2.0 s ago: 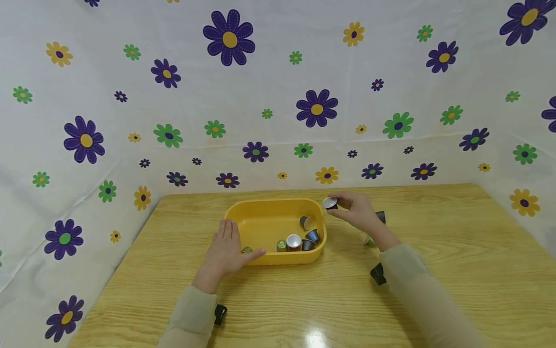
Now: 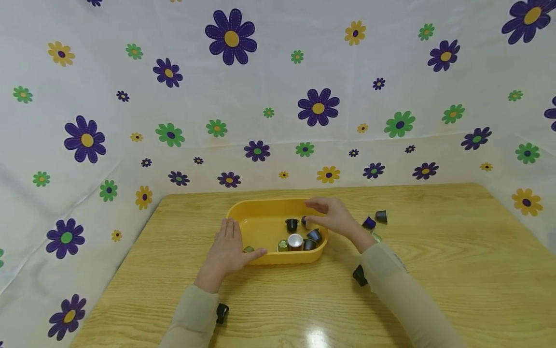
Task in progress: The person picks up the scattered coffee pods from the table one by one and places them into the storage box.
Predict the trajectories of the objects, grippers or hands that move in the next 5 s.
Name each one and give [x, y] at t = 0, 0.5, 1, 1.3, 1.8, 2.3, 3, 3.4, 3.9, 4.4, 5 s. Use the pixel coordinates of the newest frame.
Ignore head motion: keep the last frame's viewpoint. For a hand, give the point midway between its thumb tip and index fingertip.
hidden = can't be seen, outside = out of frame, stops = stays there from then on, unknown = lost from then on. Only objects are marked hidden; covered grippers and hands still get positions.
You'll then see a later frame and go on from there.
light green coffee pod: [376, 237] [376, 237] [376, 237] [376, 237] [376, 237] [376, 237] [372, 239] [372, 239] [370, 234] [357, 215] [322, 217]
right hand: [295, 208] [309, 210] [330, 211] [341, 212] [350, 216] [353, 225] [355, 233] [356, 235] [354, 230] [341, 212] [308, 214]

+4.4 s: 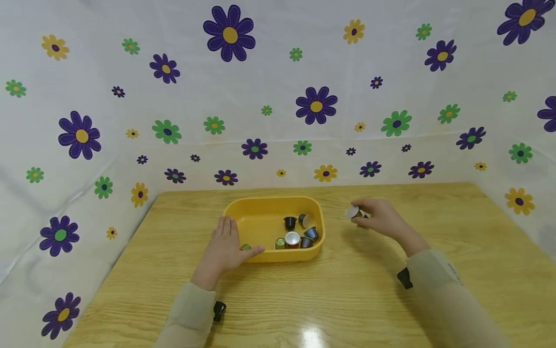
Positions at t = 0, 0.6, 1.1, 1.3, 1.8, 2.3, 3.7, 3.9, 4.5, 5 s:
light green coffee pod: [354, 213] [319, 215] [291, 220] [282, 221] [273, 222] [271, 236] stops
right hand: [338, 210] [306, 212] [280, 217] [271, 218] [261, 219] [261, 217] [296, 211] [305, 210] [334, 209] [354, 212]

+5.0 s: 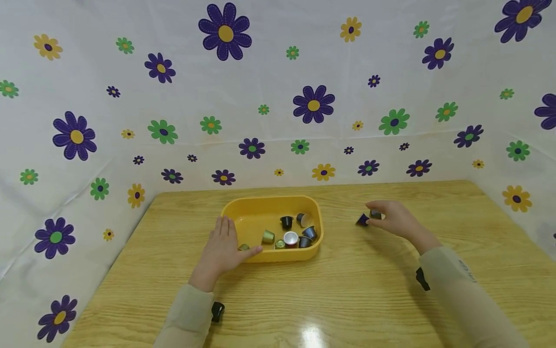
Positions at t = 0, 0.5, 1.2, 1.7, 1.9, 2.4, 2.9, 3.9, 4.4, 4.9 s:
gray-blue coffee pod: [375, 215] [375, 215] [375, 215] [374, 215] [374, 215] [373, 213] [376, 207] [328, 205] [293, 211] [275, 212]
right hand: [352, 211] [357, 207] [361, 208] [361, 213] [360, 212] [360, 212] [362, 207] [316, 205] [284, 210] [266, 212]

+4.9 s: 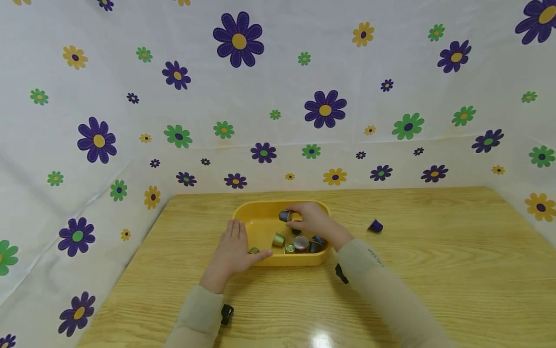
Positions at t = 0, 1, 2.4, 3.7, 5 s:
gray-blue coffee pod: [285, 216] [272, 222] stops
dark purple coffee pod: [375, 226] [375, 226] [375, 226] [375, 227] [308, 218]
right hand: [277, 215] [291, 211] [361, 214] [358, 224] [298, 216]

